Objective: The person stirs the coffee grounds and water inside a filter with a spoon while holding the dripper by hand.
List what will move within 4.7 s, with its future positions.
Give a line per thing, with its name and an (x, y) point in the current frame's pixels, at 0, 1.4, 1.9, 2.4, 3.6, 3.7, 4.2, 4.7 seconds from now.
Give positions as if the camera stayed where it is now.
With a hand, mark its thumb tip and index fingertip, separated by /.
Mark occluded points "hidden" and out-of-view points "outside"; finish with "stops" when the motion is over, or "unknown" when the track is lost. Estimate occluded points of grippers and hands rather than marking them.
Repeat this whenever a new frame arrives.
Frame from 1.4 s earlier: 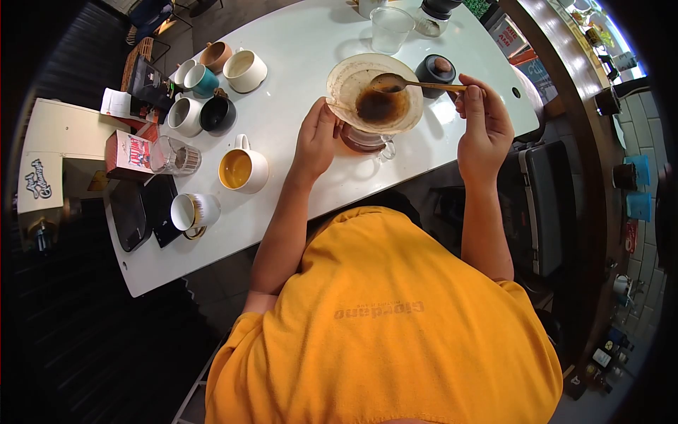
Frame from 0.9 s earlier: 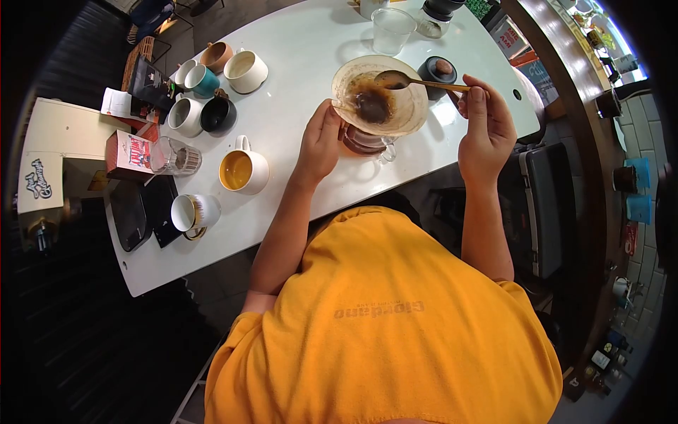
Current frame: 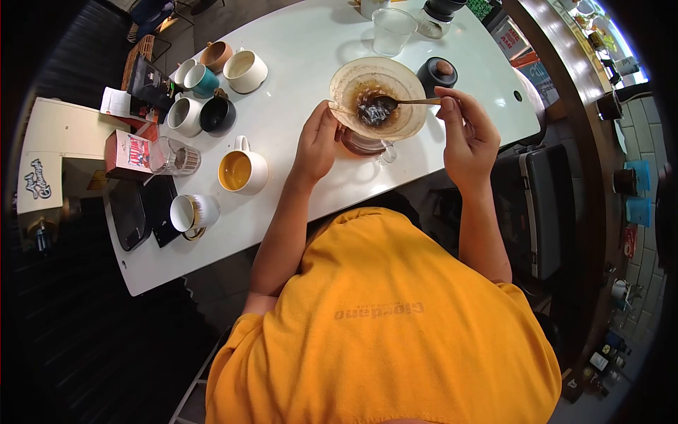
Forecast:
long metal spoon: (411, 102) (423, 94) (423, 94) (424, 97) stops
right hand: (443, 101)/(439, 91) (464, 104)/(462, 91) (461, 103)/(459, 91) (464, 104)/(460, 92) (462, 106)/(458, 95) (461, 107)/(457, 95) (459, 108)/(456, 95) (454, 106)/(451, 93)

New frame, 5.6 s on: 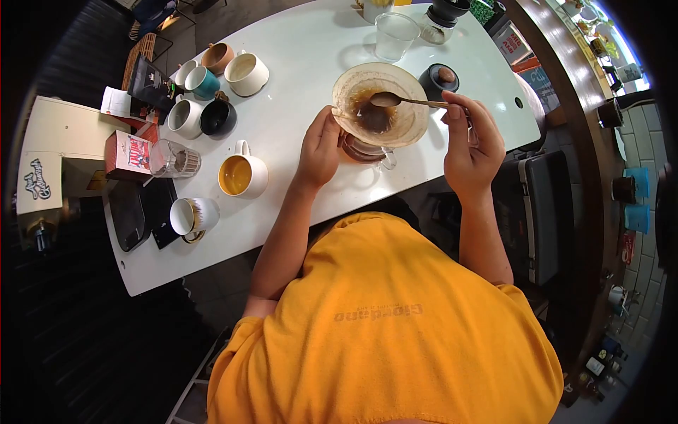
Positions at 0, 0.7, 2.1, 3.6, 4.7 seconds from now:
long metal spoon: (415, 102) (417, 104) (403, 127) (407, 105) (397, 105)
right hand: (450, 106)/(447, 94) (454, 110)/(451, 98) (434, 142)/(425, 127) (440, 116)/(438, 100) (410, 110)/(409, 99)

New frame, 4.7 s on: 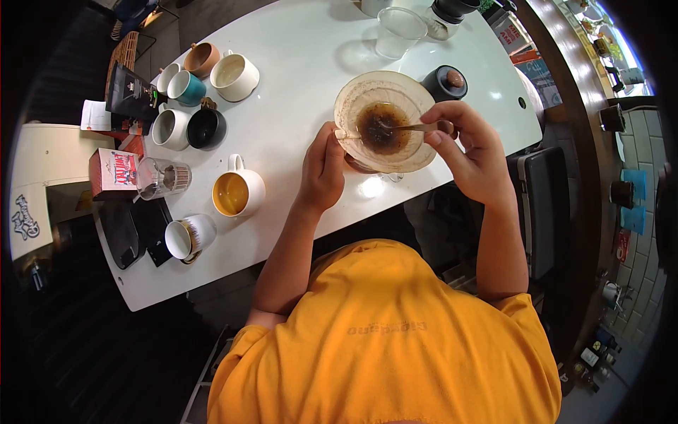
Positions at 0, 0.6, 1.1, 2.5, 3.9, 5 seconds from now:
long metal spoon: (413, 127) (409, 109) (420, 119) hidden (434, 135) (416, 143)
right hand: (427, 134)/(426, 121) (436, 103)/(435, 95) (436, 115)/(442, 110) unknown

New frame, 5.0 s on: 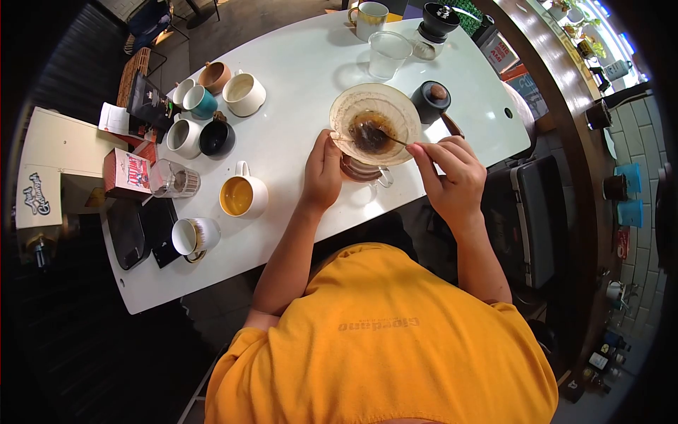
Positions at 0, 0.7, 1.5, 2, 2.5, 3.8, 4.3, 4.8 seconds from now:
long metal spoon: (397, 140) (399, 151) (406, 131) (406, 129) (412, 118) (400, 127) (393, 136) (395, 142)
right hand: (414, 148)/(421, 147) (426, 159)/(426, 161) (444, 142)/(439, 140) (446, 138)/(440, 134) (459, 133)/(452, 125) (425, 138)/(429, 134) (415, 147)/(418, 142) (418, 148)/(418, 147)

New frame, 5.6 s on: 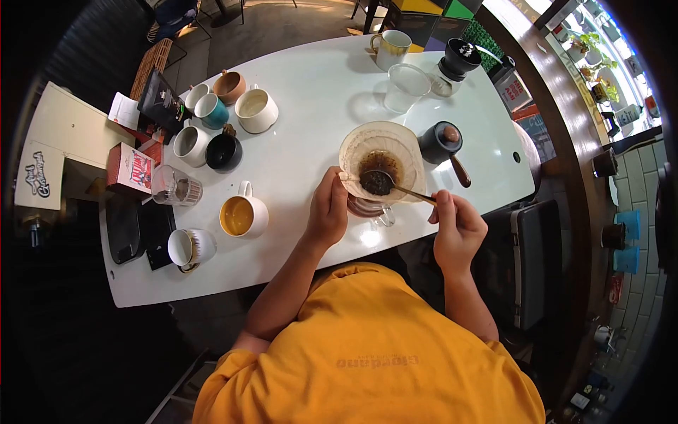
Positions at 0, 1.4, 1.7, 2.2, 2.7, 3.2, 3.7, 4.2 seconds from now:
long metal spoon: (405, 190) (419, 173) (417, 171) (409, 164) (407, 184) (417, 181) (421, 171) (419, 168)
coffee dripper with paper filter: (381, 163) (384, 163) (384, 164) (385, 166) (379, 167) (366, 167) (374, 164) (381, 163)
left hand: (338, 177)/(352, 177) (340, 175)/(354, 177) (340, 175)/(354, 178) (342, 176)/(356, 180) (336, 180)/(349, 169) (329, 183)/(337, 165) (335, 181)/(344, 163) (338, 177)/(353, 173)
right hand: (439, 195)/(434, 197) (452, 196)/(451, 191) (447, 187)/(448, 185) (438, 179)/(442, 177) (432, 188)/(438, 185) (429, 191)/(439, 182) (442, 180)/(449, 174) (442, 180)/(448, 177)

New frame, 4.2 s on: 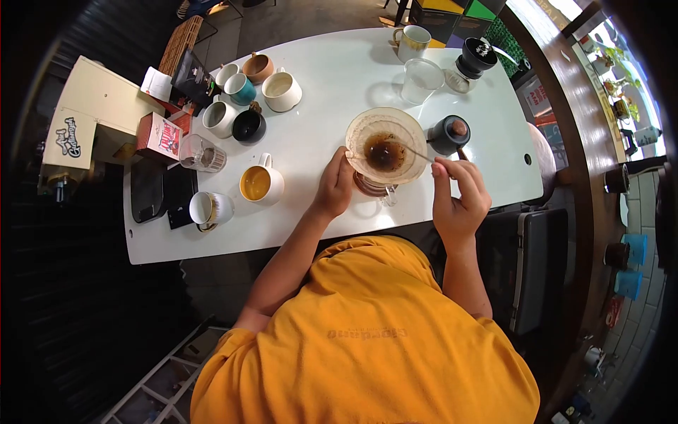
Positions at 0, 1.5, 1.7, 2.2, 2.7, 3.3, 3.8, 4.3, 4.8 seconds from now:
long metal spoon: (413, 152) (413, 140) (411, 139) (409, 141) (409, 143) (407, 154) (405, 157) (406, 161) (407, 167)
left hand: (346, 155)/(361, 154) (356, 169)/(367, 168) (358, 172)/(369, 165) (356, 173)/(366, 168) (356, 172)/(365, 166) (356, 172)/(364, 172) (354, 172)/(363, 170) (355, 174)/(362, 168) (356, 172)/(366, 173)
right hand: (434, 164)/(439, 162) (434, 145)/(438, 142) (432, 145)/(434, 140) (429, 143)/(432, 138) (427, 147)/(431, 141) (418, 161)/(424, 156) (416, 163)/(421, 159) (420, 163)/(424, 162) (425, 171)/(428, 170)

